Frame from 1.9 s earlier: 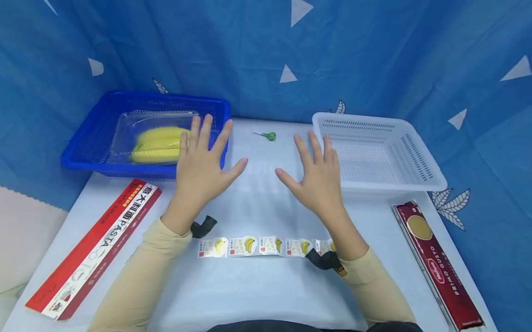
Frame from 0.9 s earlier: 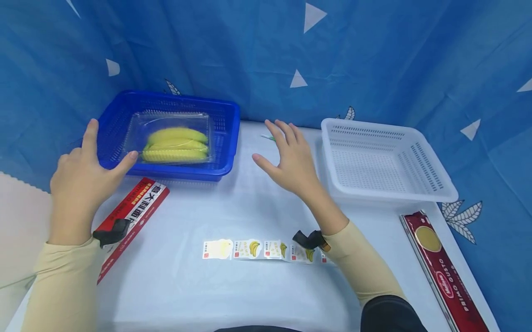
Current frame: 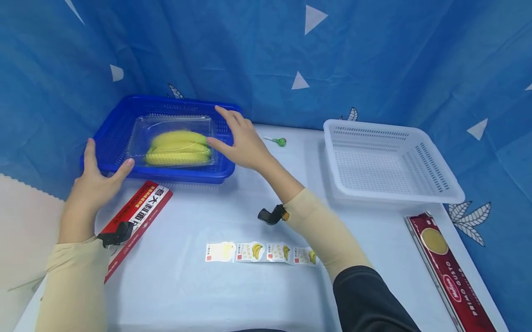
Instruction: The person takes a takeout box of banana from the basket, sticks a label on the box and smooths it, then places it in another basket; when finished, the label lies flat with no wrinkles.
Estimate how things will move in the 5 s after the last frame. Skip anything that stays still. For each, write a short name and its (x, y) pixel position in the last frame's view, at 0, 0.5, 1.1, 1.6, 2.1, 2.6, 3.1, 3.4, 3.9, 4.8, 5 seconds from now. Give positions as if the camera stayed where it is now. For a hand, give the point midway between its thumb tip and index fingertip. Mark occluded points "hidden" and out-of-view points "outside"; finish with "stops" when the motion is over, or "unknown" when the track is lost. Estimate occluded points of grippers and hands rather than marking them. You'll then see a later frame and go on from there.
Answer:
right hand: (208, 120) (188, 123) (183, 124) (184, 124) (185, 123) (186, 124) (186, 126) (186, 127) (187, 127) (191, 125) (191, 123)

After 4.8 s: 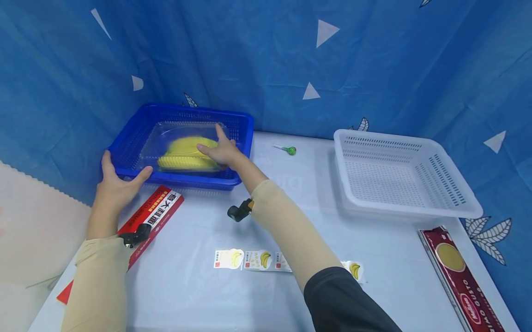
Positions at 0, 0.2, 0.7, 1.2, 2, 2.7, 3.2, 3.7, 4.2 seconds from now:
clear plastic box of bananas: (182, 148) (182, 146) (181, 140) (183, 133) (193, 126) (206, 129) (219, 135) (234, 131) (251, 132)
right hand: (205, 132) (204, 130) (204, 124) (208, 118) (222, 111) (239, 113) (252, 120) (269, 119) (287, 121)

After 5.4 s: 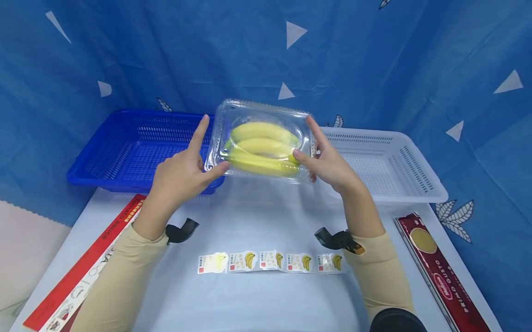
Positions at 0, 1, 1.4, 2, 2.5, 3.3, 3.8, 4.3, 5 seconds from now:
clear plastic box of bananas: (261, 142) (270, 152) (272, 158) (274, 167) (274, 175) (275, 187) (273, 188) stops
left hand: (217, 141) (242, 154) (244, 158) (246, 167) (247, 176) (248, 186) stops
right hand: (300, 133) (306, 144) (309, 146) (305, 170) (305, 179) (305, 191) stops

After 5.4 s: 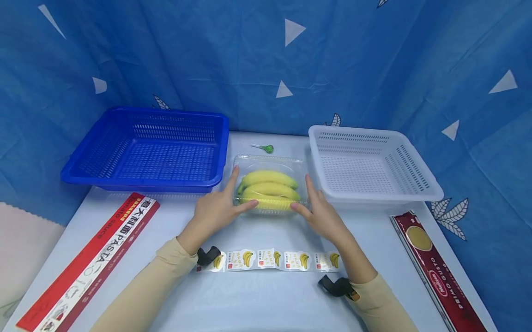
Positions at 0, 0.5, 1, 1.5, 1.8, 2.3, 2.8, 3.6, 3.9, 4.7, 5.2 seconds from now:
clear plastic box of bananas: (270, 185) (270, 180) (271, 176) (270, 173) stops
strip of banana labels: (269, 259) (269, 259) (269, 259) (269, 259) (269, 259) (269, 259) (269, 259) (269, 259) (269, 258) (278, 252) (295, 234)
left hand: (246, 184) (247, 180) (248, 176) (248, 173) (247, 172) (247, 170) (246, 172) (230, 192) (225, 192) (238, 205) (250, 209)
right hand: (299, 189) (299, 186) (300, 182) (300, 178) (299, 177) (299, 174) (299, 177) (260, 226) (241, 249) (241, 252) (268, 230)

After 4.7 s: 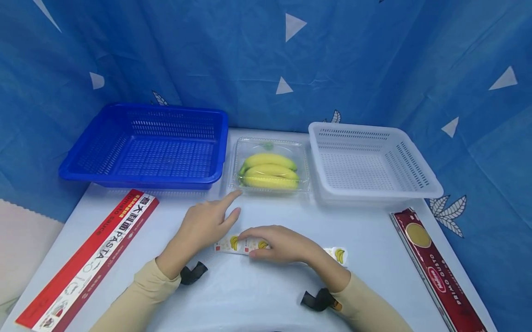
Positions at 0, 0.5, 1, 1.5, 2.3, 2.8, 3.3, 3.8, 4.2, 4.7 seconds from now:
strip of banana labels: (278, 249) (295, 231) (302, 227) (300, 228) (298, 235) (297, 238) (296, 238) (296, 237) (295, 237) (292, 230)
left hand: (238, 202) (250, 206) (260, 196) (262, 195) (260, 203) (258, 209) (256, 204) (252, 209) stops
right hand: (241, 250) (268, 228) (276, 212) (270, 201) (262, 209) (260, 212) (257, 211) (258, 214) (256, 218) (255, 218)

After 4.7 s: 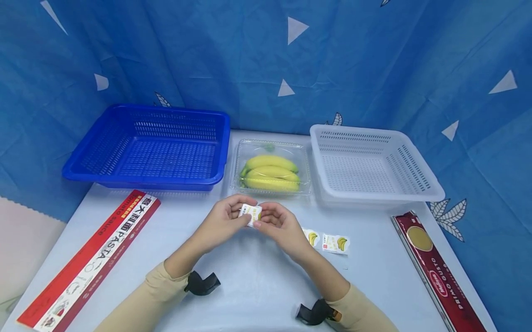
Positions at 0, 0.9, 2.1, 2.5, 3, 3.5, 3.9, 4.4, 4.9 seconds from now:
strip of banana labels: (293, 231) (297, 224) (292, 221) (290, 220) (290, 219) stops

